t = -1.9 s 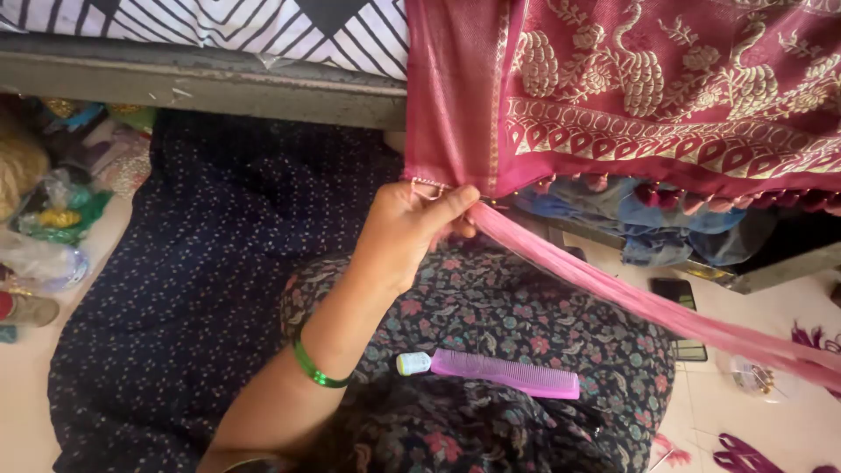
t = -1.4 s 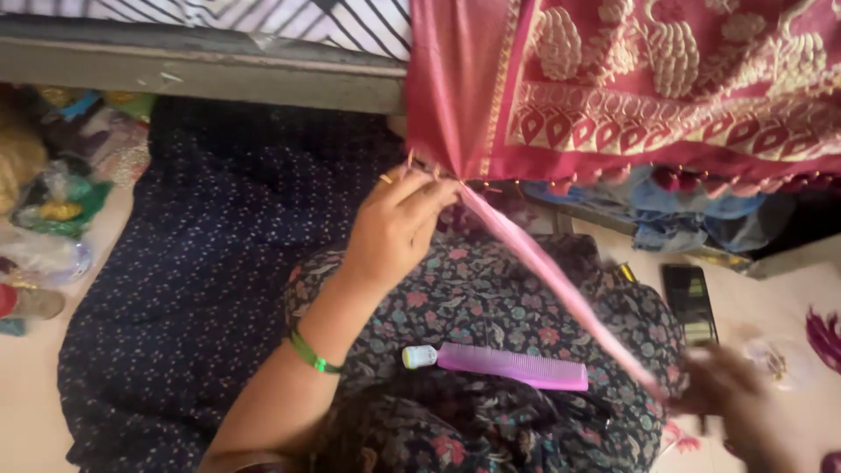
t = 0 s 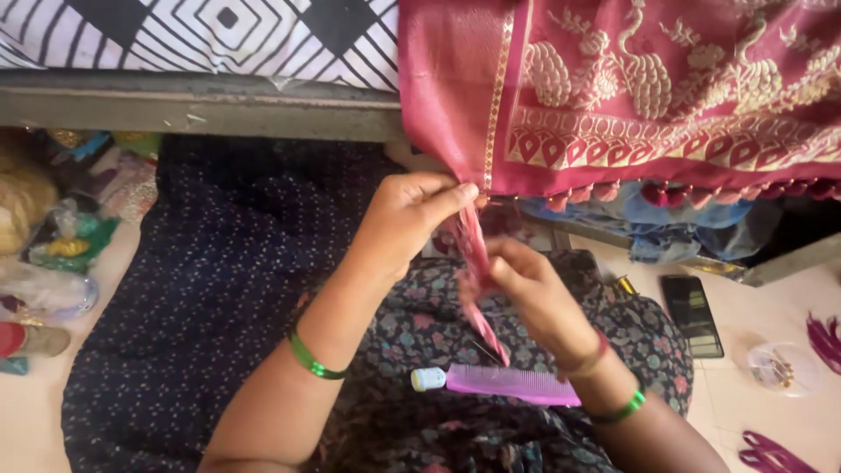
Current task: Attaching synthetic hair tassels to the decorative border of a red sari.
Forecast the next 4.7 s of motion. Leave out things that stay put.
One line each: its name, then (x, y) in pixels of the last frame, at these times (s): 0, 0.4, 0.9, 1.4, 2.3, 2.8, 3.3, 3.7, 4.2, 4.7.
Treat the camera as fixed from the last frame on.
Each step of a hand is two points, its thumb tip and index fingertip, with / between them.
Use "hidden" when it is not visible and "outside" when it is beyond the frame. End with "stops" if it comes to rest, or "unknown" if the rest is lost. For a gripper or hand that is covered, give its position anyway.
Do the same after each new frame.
pink tassel thread bundle: (474, 269) (525, 262) (504, 263) (498, 271) (493, 272) (466, 287) (479, 281) (437, 269) (445, 264) (457, 286)
pink plastic comb: (514, 385) (514, 385) (514, 385) (514, 385) (514, 385) (514, 385) (514, 385) (496, 376) (549, 317) (558, 241)
left hand: (468, 192)/(476, 207) (443, 234)/(441, 226) (460, 193)/(472, 198) (449, 190)/(459, 196) (452, 238)/(464, 233) (454, 234)/(472, 245) (471, 216)/(486, 218) (451, 191)/(467, 194) (449, 192)/(460, 203) (450, 191)/(459, 203)
right hand: (495, 257)/(472, 255) (539, 252)/(528, 276) (525, 251)/(512, 276) (514, 283)/(508, 303) (502, 276)/(487, 294) (481, 250)/(473, 237) (480, 232)/(467, 245) (530, 394)/(510, 380) (563, 327)/(547, 313) (536, 244)/(510, 247)

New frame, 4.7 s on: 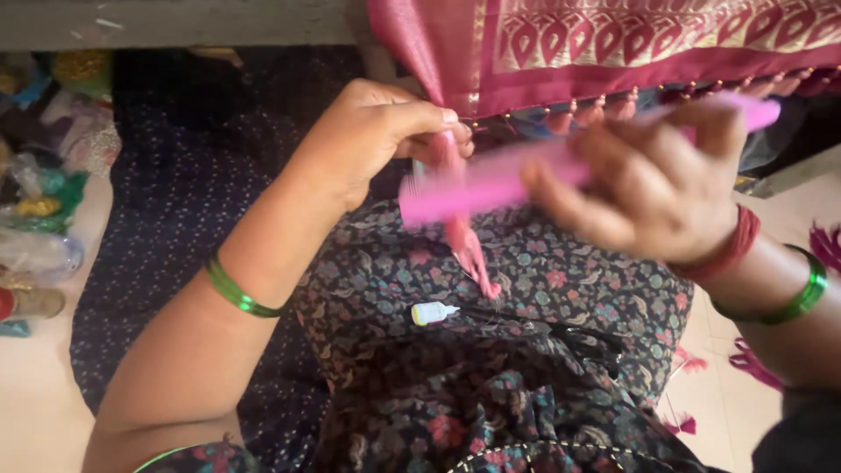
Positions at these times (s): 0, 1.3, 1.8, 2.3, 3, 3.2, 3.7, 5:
pink tassel thread bundle: (457, 226) (493, 199) (488, 210) (450, 216) (449, 202) (449, 213) (458, 222) (467, 213)
pink plastic comb: (585, 158) (684, 155) (671, 197) (604, 122) (564, 213) (585, 132) (570, 158) (588, 224)
left hand: (443, 114)/(455, 129) (458, 119)/(460, 125) (462, 123)/(474, 136) (450, 116)/(462, 138) (453, 121)/(465, 139) (453, 127)/(463, 141) (449, 122)/(462, 138) (463, 129)/(477, 135)
right hand: (548, 172)/(518, 176) (610, 120)/(628, 125) (603, 184)/(621, 176) (549, 152)/(503, 121) (517, 212)/(480, 253) (527, 163)/(488, 152) (513, 176)/(474, 165) (614, 221)/(599, 207)

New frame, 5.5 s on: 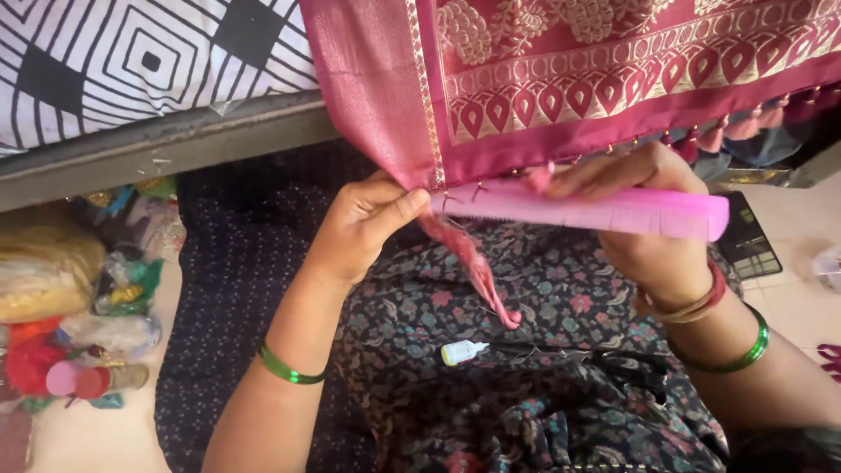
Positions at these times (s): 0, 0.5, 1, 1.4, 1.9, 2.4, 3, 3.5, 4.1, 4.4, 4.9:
pink tassel thread bundle: (465, 252) (470, 245) (463, 265) (446, 257) (442, 273) (436, 221) (447, 261) (458, 257) (442, 262) (437, 269) (436, 268)
pink plastic comb: (578, 209) (576, 169) (516, 195) (614, 269) (608, 292) (598, 329) stops
left hand: (421, 198)/(434, 204) (411, 189)/(428, 207) (414, 187)/(431, 199) (421, 199)/(434, 204) (431, 232)/(417, 237) (423, 198)/(434, 202) (428, 216)/(416, 200) (422, 202)/(434, 198) (418, 200)/(419, 194) (424, 199)/(438, 195) (423, 191)/(432, 185)
right hand: (577, 182)/(595, 186) (568, 183)/(571, 172) (477, 232)/(428, 216) (603, 270)/(587, 244) (456, 209)/(440, 187) (436, 224)/(434, 232) (445, 205)/(436, 223) (470, 214)/(476, 211) (546, 119)/(534, 132) (446, 240)/(429, 235) (457, 227)/(448, 219)

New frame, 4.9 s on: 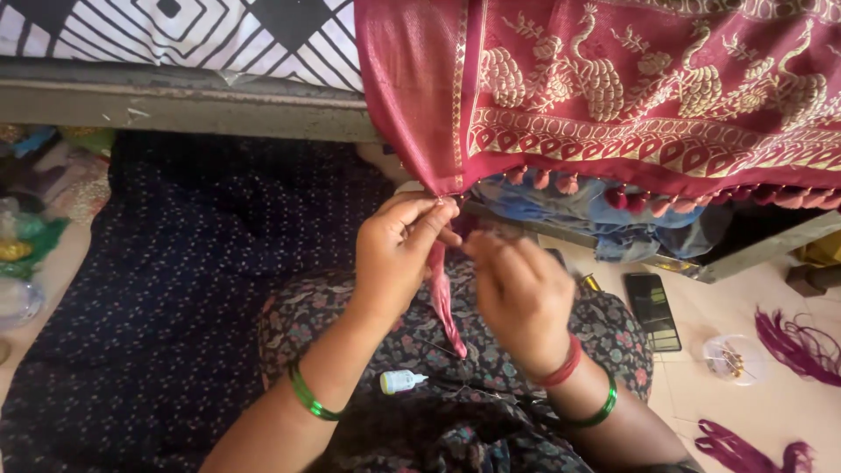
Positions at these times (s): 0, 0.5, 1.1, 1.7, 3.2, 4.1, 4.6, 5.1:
pink tassel thread bundle: (440, 286) (436, 292) (422, 290) (425, 298) (422, 297) (403, 280) (409, 276) (412, 267)
left hand: (447, 211)/(453, 207) (438, 208)/(456, 209) (417, 199)/(432, 201) (435, 217)/(450, 212) (442, 219)/(448, 209) (431, 216)/(442, 209) (422, 217)/(430, 210) (415, 216)/(421, 210)
right hand: (477, 252)/(472, 243) (465, 254)/(462, 223) (788, 313)/(779, 303) (446, 284)/(417, 234) (429, 190)/(415, 183) (445, 232)/(435, 196) (559, 345)/(556, 338) unknown

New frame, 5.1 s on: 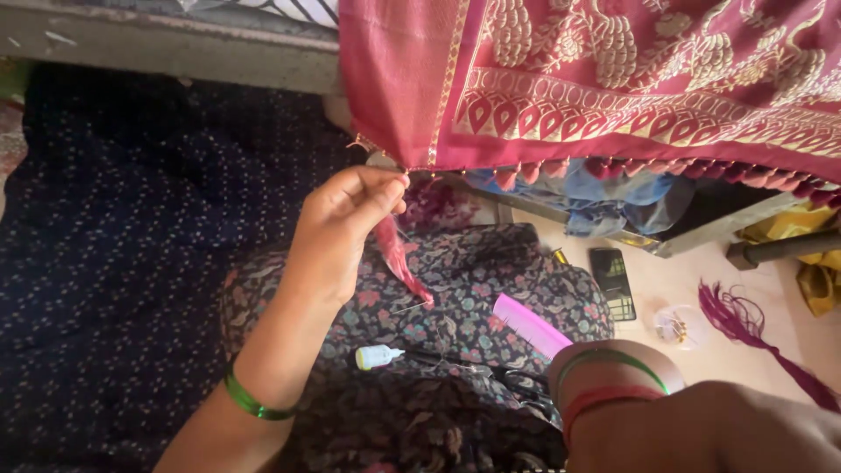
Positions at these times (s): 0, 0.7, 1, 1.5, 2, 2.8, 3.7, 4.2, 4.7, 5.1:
pink tassel thread bundle: (392, 247) (379, 255) (378, 253) (379, 255) (388, 277) (385, 256) (399, 255) (389, 256) (384, 250) (391, 259)
left hand: (395, 191)/(402, 184) (400, 204)/(407, 191) (400, 202)/(409, 191) (403, 199)/(406, 188) (385, 191)/(380, 192) (395, 196)/(392, 188) (413, 200)/(407, 185) (389, 198)/(382, 200) (367, 194)/(356, 194) (393, 203)/(394, 190)

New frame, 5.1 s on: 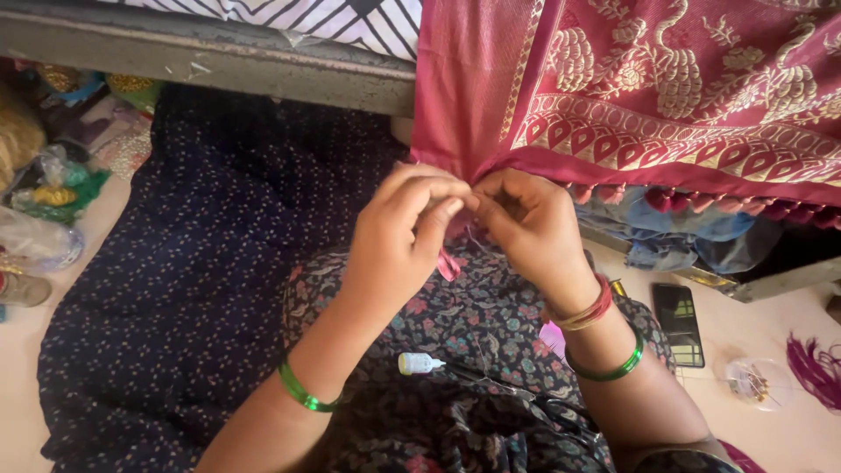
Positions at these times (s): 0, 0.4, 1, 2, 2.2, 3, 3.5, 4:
pink tassel thread bundle: (447, 258) (449, 249) (446, 253) (456, 262) (453, 262) (470, 227) (471, 259) (453, 245)
left hand: (456, 204)/(457, 192) (451, 201)/(447, 197) (457, 203)/(456, 189) (484, 222)/(482, 214) (480, 218)/(478, 206) (463, 210)/(461, 209) (467, 229)/(470, 229) (495, 234)/(489, 217)
right hand: (473, 204)/(471, 201) (476, 201)/(475, 196) (474, 204)/(474, 198) (498, 214)/(498, 206) (515, 235)/(501, 223) (488, 206)/(474, 187) (504, 184)/(503, 181) (496, 215)/(488, 214)

